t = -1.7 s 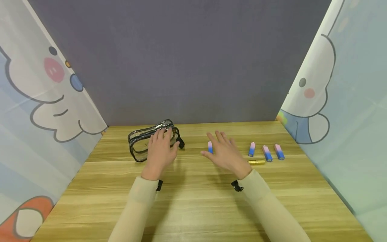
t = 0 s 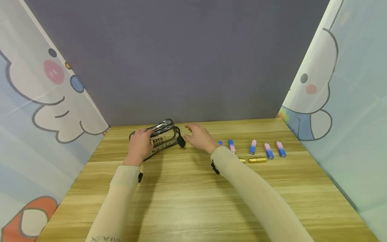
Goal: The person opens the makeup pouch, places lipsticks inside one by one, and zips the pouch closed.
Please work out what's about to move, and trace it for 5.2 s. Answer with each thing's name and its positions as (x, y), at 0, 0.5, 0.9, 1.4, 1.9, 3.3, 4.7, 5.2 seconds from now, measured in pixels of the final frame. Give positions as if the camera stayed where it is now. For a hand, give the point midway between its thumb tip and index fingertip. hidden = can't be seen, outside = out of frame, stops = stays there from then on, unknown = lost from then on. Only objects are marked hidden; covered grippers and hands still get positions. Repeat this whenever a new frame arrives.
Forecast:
clear makeup pouch with black trim: (155, 140) (158, 140) (163, 141) (170, 142) (173, 143) (181, 150) stops
left hand: (149, 137) (151, 138) (155, 138) (159, 139) (165, 141) (179, 142) (168, 148) (169, 149)
right hand: (182, 131) (178, 132) (181, 133) (185, 137) (190, 140) (204, 149) (206, 151) (206, 152)

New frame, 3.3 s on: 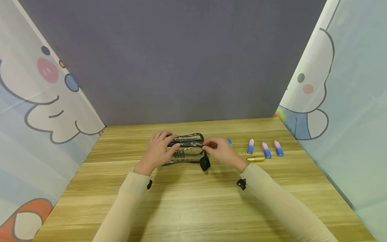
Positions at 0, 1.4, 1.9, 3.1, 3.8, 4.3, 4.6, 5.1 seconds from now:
left hand: (177, 142) (166, 148) (167, 149) (193, 150) stops
right hand: (202, 149) (204, 151) (204, 151) (200, 152) (202, 152) (202, 149) (202, 146) (198, 141)

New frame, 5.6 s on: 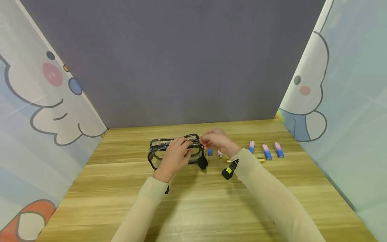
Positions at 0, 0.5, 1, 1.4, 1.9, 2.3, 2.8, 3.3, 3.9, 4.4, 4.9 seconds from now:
clear makeup pouch with black trim: (177, 151) (179, 150) (182, 149) (185, 150) stops
left hand: (191, 149) (186, 150) (188, 149) (192, 150) (187, 150) (183, 150) (185, 148) (187, 147) stops
right hand: (199, 141) (202, 141) (202, 142) (202, 143) (200, 143) (200, 143) (197, 143) (192, 144) (191, 143) (197, 142) (202, 149)

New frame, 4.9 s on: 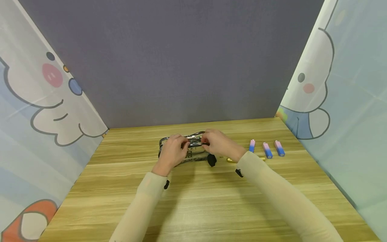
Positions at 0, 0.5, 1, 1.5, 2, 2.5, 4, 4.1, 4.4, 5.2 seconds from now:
left hand: (188, 145) (189, 145) (183, 145) (183, 141) (171, 141) (164, 141) (152, 149) (151, 150) (153, 157) (172, 143)

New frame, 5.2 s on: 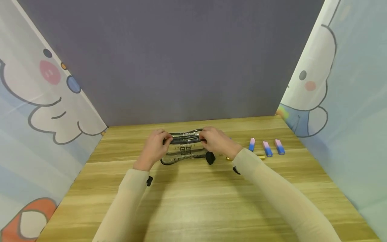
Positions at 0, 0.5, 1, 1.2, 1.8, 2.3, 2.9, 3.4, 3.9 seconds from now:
gold lipstick: (235, 159) (235, 159) (235, 159) (235, 159) (235, 159) (234, 159) (228, 145) (220, 135) (212, 129)
right hand: (201, 143) (200, 144) (217, 142) (224, 147) (234, 162) (234, 163) (229, 149) (221, 137) (213, 130)

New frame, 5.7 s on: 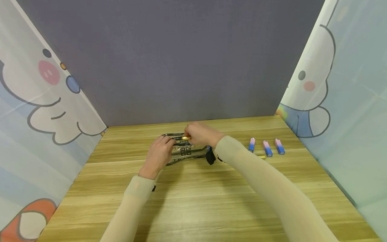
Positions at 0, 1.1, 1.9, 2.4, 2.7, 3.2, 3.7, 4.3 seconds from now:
gold lipstick: (189, 138) (186, 150) stops
gold lipstick: (256, 157) (256, 157) (256, 157) (256, 157) (256, 158) (256, 159) (251, 154) (241, 144)
right hand: (186, 141) (200, 142) (237, 151) (250, 159) (255, 161) (256, 162) (251, 158) (241, 147)

